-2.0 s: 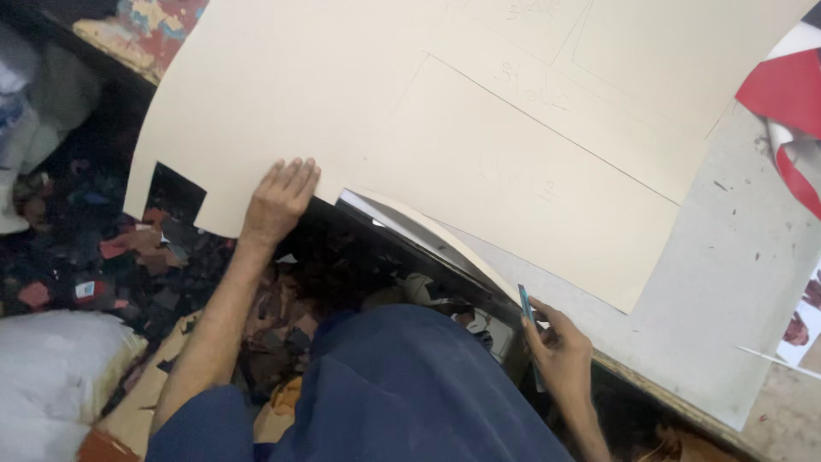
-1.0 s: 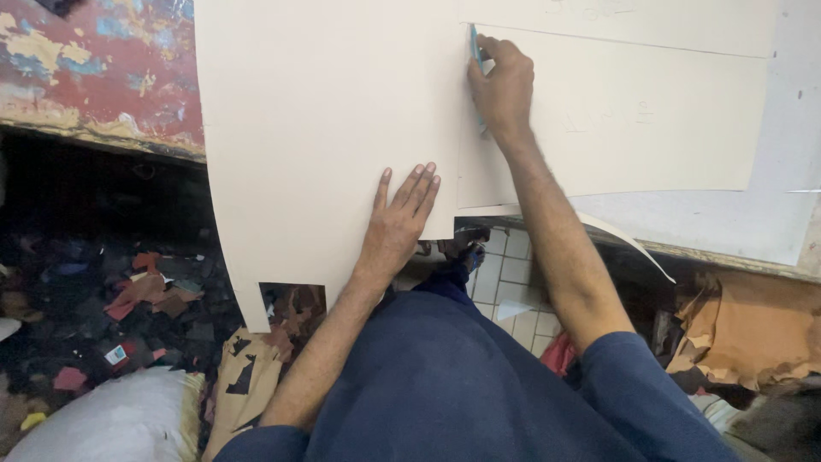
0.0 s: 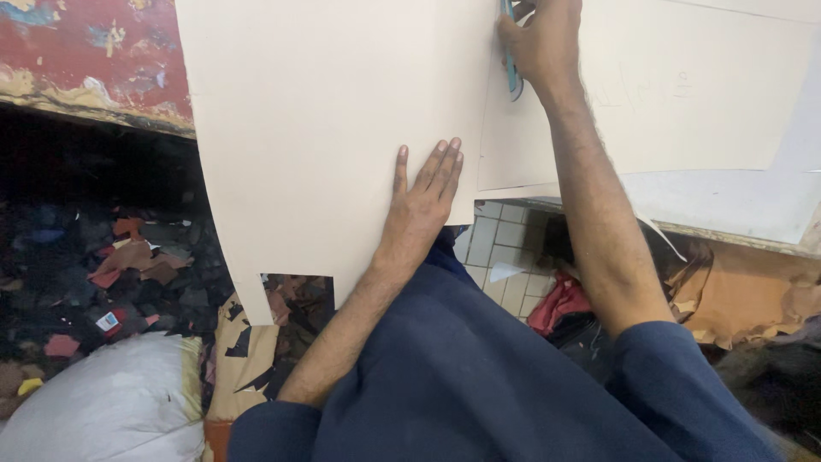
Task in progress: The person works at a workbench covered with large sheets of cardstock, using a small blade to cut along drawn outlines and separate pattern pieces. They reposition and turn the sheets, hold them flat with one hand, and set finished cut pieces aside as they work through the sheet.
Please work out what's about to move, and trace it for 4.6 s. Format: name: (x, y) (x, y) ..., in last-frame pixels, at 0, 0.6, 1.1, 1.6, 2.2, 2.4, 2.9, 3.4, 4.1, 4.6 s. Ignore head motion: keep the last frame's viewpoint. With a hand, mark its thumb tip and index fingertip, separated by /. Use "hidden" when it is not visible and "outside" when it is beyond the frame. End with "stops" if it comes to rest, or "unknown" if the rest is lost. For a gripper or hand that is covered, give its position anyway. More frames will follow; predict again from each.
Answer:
blue utility knife: (511, 45) (489, 114) (480, 150) (471, 224) (444, 285) (492, 297) (747, 174) (767, 231) (757, 227) (752, 228)
large cream cardstock sheet: (353, 103) (353, 103) (353, 103) (353, 103) (353, 103) (353, 103) (386, 5) outside outside outside
wide cream cardstock panel: (641, 87) (641, 87) (641, 87) (641, 87) (641, 87) (641, 87) (628, 126) (667, 168) (662, 169) (669, 182)
left hand: (445, 194)/(459, 157) (438, 209)/(450, 170) (434, 212)/(446, 174) (432, 212)/(446, 172) (423, 217)/(444, 173) (414, 215)/(440, 171) (405, 250)/(425, 187) (472, 170)/(465, 123) (420, 131)/(431, 105) (407, 135)/(416, 112)
right hand: (503, 16)/outside (486, 105)/(491, 77) (475, 142)/(482, 117) (464, 220)/(469, 197) (437, 278)/(439, 260) (486, 283)/(481, 262) (712, 161)/(740, 169) (739, 222)/(754, 226) (739, 219)/(729, 230) (738, 222)/(720, 224)

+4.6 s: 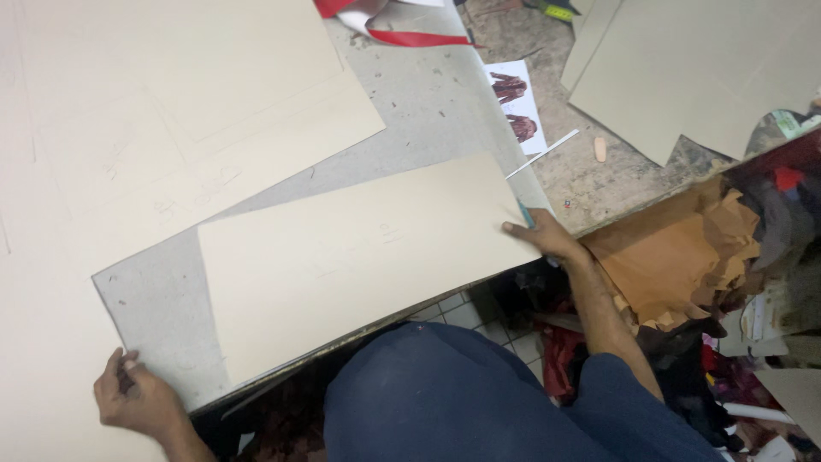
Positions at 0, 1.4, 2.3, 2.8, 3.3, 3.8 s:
blue utility knife: (526, 216) (470, 164) (463, 192) (397, 208) (141, 271) (148, 270)
large cream cardstock sheet: (128, 128) (12, 211) (129, 240) (135, 232) (133, 254) (133, 254)
wide cream cardstock panel: (366, 261) (592, 65) hidden hidden hidden hidden
left hand: (130, 374)/(126, 355) (145, 355)/(123, 342) (163, 408)/(135, 400) (162, 306)/(104, 288) (173, 302)/(89, 284) (179, 300)/(107, 281)
right hand: (507, 221)/(506, 227) (461, 164)/(466, 157) (443, 205)/(463, 189) (407, 220)/(398, 205) (165, 265)/(146, 265) (164, 262)/(153, 262)

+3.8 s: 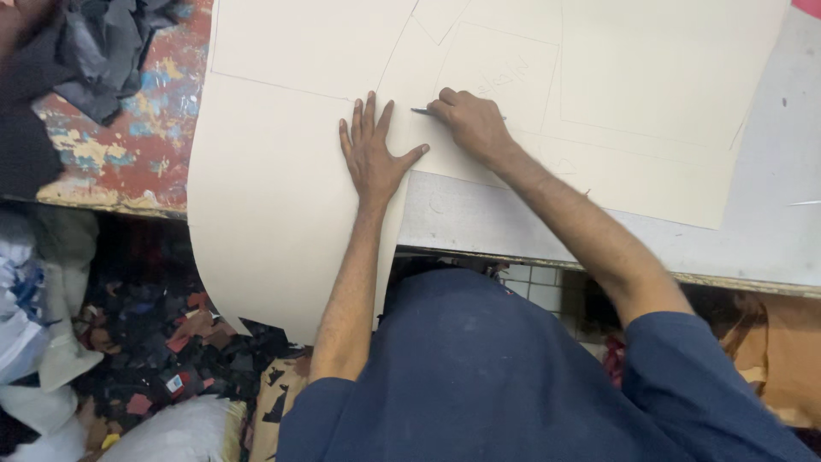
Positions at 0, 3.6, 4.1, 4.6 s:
blue utility knife: (427, 112) (636, 137) (701, 150) (761, 163)
right hand: (445, 112)/(434, 106) (648, 142)/(633, 137) (717, 158)/(693, 148) (786, 171)/(760, 161)

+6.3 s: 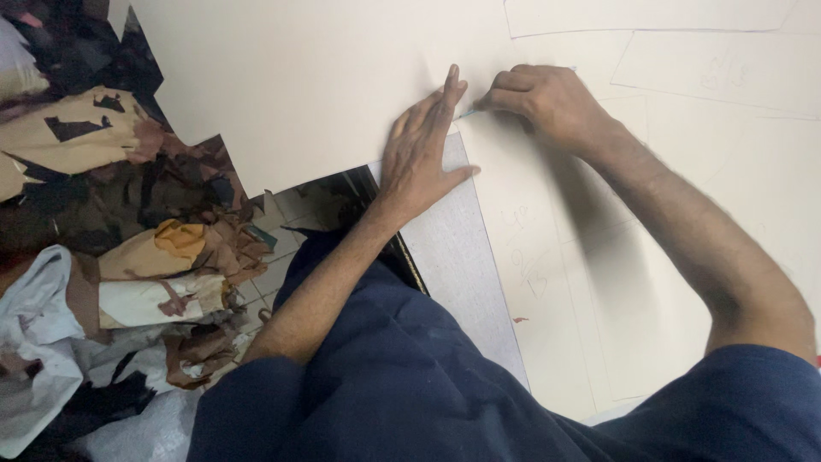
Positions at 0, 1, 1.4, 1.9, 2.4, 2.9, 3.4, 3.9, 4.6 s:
blue utility knife: (472, 110) (542, 99) (554, 96) (489, 157) (471, 151) (471, 171) (600, 424) (555, 434) outside
large cream cardstock sheet: (539, 128) (569, 158) (569, 158) (569, 158) (569, 158) (569, 158) (575, 156) (618, 187) (627, 186)
narrow cream cardstock panel: (532, 250) (532, 250) (532, 250) (532, 250) (532, 250) (532, 250) (506, 254) (475, 240) hidden
left hand: (476, 175)/(450, 78) (467, 151)/(439, 85) (468, 146)/(446, 84) (441, 124)/(440, 70) (443, 123)/(440, 72) (437, 114)/(439, 64) (463, 151)/(469, 102) (442, 137)/(465, 112) (441, 132)/(455, 98)
right hand: (509, 109)/(489, 103) (581, 106)/(562, 96) (587, 99)/(572, 90) (496, 172)/(498, 144) (475, 165)/(472, 139) (483, 191)/(472, 172) (579, 405)/(607, 409) (543, 420)/(542, 411) outside

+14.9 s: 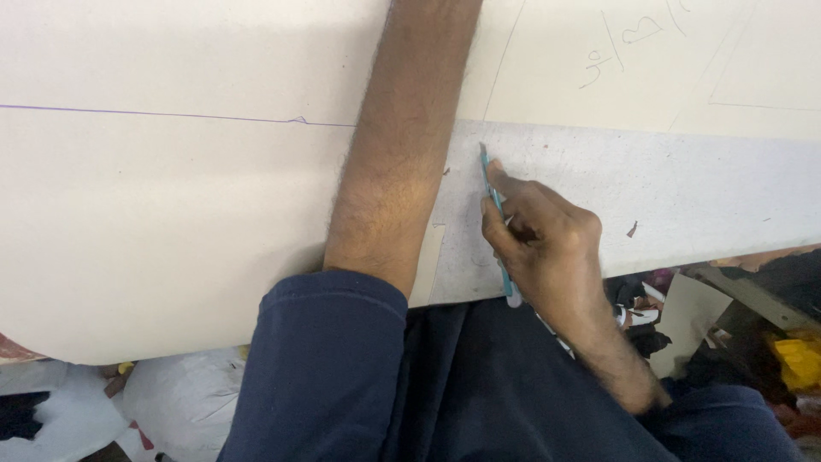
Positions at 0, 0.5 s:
blue utility knife: (498, 221) outside
large cream cardstock sheet: (295, 103) (307, 42)
right hand: (489, 205)/(495, 170) (638, 7)/outside

